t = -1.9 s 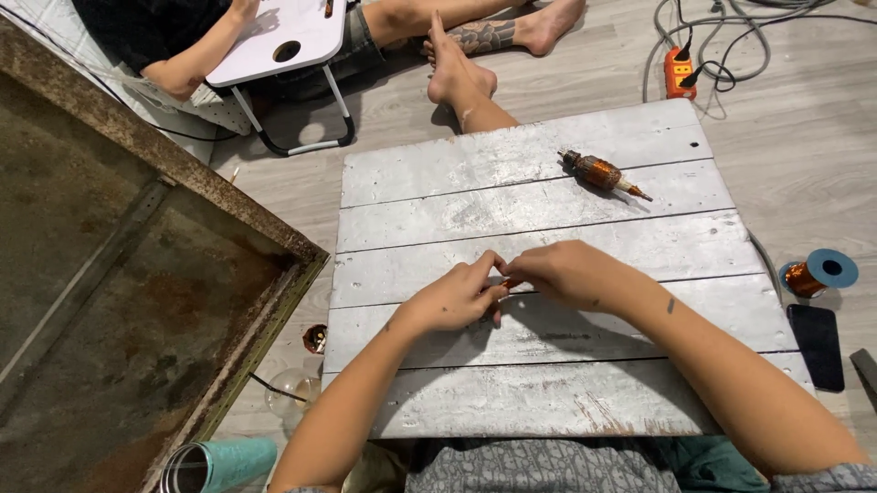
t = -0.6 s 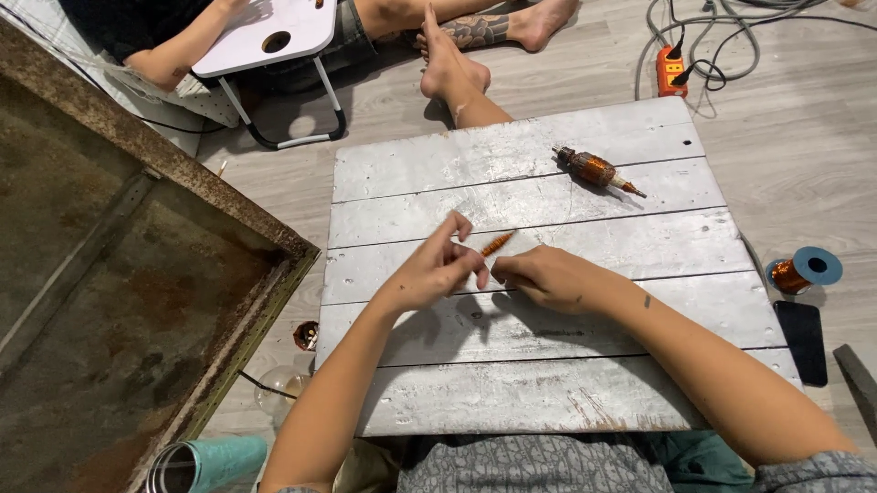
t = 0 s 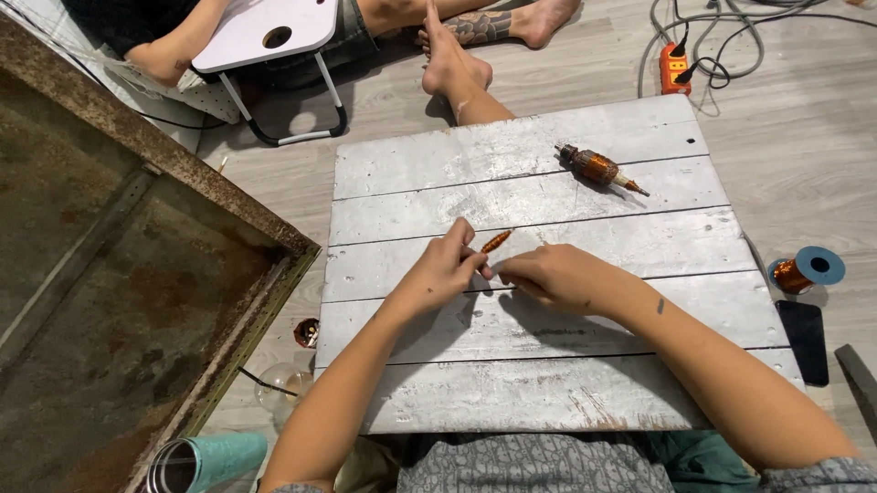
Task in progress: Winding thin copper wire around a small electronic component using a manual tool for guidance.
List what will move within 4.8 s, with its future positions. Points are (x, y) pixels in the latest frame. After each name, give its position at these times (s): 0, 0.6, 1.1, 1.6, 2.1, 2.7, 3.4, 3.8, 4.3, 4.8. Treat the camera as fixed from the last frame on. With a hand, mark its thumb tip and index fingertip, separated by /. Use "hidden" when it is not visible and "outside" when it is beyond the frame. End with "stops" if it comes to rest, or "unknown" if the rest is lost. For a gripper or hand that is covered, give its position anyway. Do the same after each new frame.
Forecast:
thin metal rod wound with copper wire: (496, 242) (518, 297) (504, 238) (523, 282) (501, 253) (494, 231) (493, 229) (516, 273) (492, 237) (495, 281)
left hand: (481, 259)/(472, 247) (502, 302)/(490, 289) (496, 260)/(504, 241) (506, 294)/(499, 280) (492, 271)/(494, 266) (491, 241)/(492, 261) (473, 251)/(475, 224) (489, 279)/(485, 248) (471, 258)/(468, 232) (480, 289)/(487, 270)
right hand: (515, 278)/(512, 282) (522, 265)/(525, 269) (521, 268)/(513, 271) (527, 256)/(538, 266) (515, 265)/(522, 274) (509, 274)/(502, 272) (509, 258)/(512, 269) (519, 265)/(516, 275) (512, 278)/(505, 280) (510, 275)/(505, 283)

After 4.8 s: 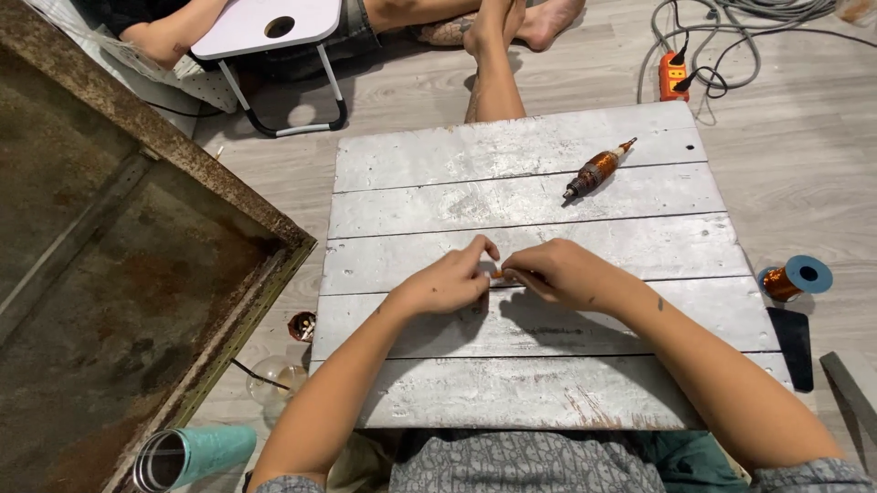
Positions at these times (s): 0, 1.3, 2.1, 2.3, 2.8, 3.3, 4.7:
thin metal rod wound with copper wire: (499, 275) (504, 236) (499, 235) (502, 228) (505, 254) (511, 237) (417, 186)
motor armature with copper windings: (598, 170) (598, 170) (598, 170) (598, 170) (598, 170) (598, 170) (590, 194)
left hand: (483, 283)/(491, 264) (493, 250)/(489, 269) (495, 243)/(485, 261) (499, 234)/(488, 259) (497, 264)/(485, 265) (515, 242)/(492, 259) (427, 191)/(404, 208)
right hand: (515, 270)/(510, 278) (502, 258)/(505, 276) (505, 256)/(496, 258) (512, 247)/(505, 253) (516, 251)/(522, 257) (535, 245)/(520, 239) (592, 207)/(578, 170)

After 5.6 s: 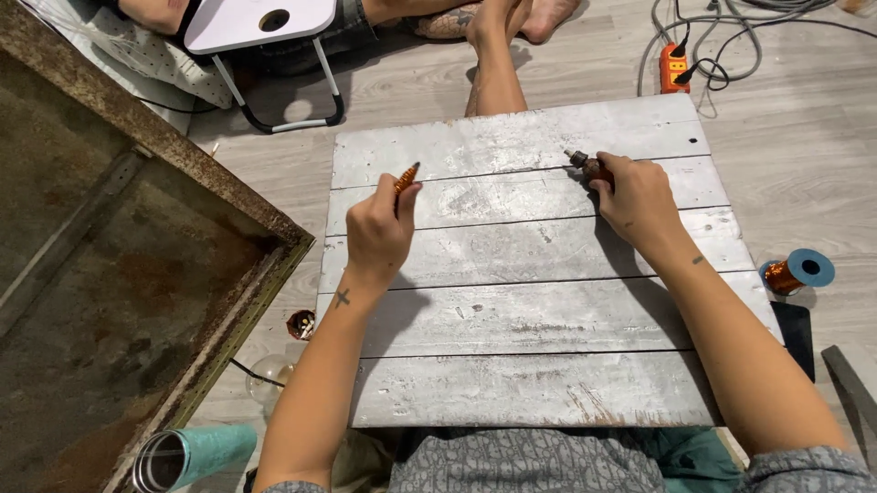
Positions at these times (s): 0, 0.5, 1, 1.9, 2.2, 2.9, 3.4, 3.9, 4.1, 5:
thin metal rod wound with copper wire: (406, 178) (480, 223) (506, 264) (505, 262) (499, 243) (500, 251) (502, 233) (506, 242) stops
motor armature with copper windings: (600, 173) (609, 174) (609, 174) (609, 174) (609, 174) (609, 174) (609, 174) (603, 175) (602, 175) (617, 157)
left hand: (417, 180)/(403, 202) (486, 231)/(459, 231) (510, 270)/(486, 279) (513, 264)/(489, 291) (501, 252)/(483, 264) (500, 259)/(481, 262) (505, 239)/(494, 245) (516, 244)/(487, 257) (519, 245)/(488, 253) (517, 245)/(489, 249)
right hand: (595, 183)/(598, 158) (547, 236)/(515, 186) (520, 254)/(509, 254) (525, 253)/(509, 257) (525, 248)/(525, 255) (525, 246)/(527, 246) (524, 245)/(521, 242) (569, 203)/(565, 186) (590, 186)/(588, 165) (613, 174)/(606, 134)

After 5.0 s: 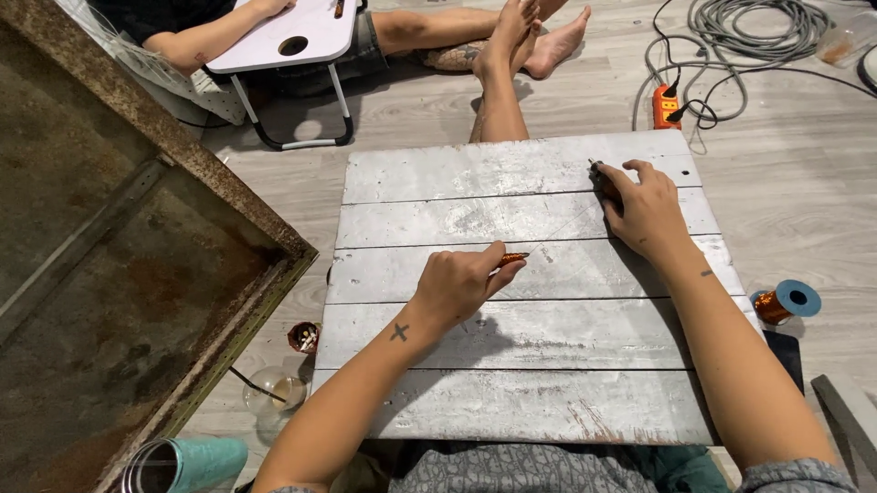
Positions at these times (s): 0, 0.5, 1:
thin metal rod wound with copper wire: (511, 259) (468, 258) (509, 274)
left hand: (522, 264)/(494, 267) (486, 267)/(464, 272) (517, 279)/(491, 274)
right hand: (609, 205)/(603, 168) (611, 205)/(604, 168) (533, 267)/(520, 219)

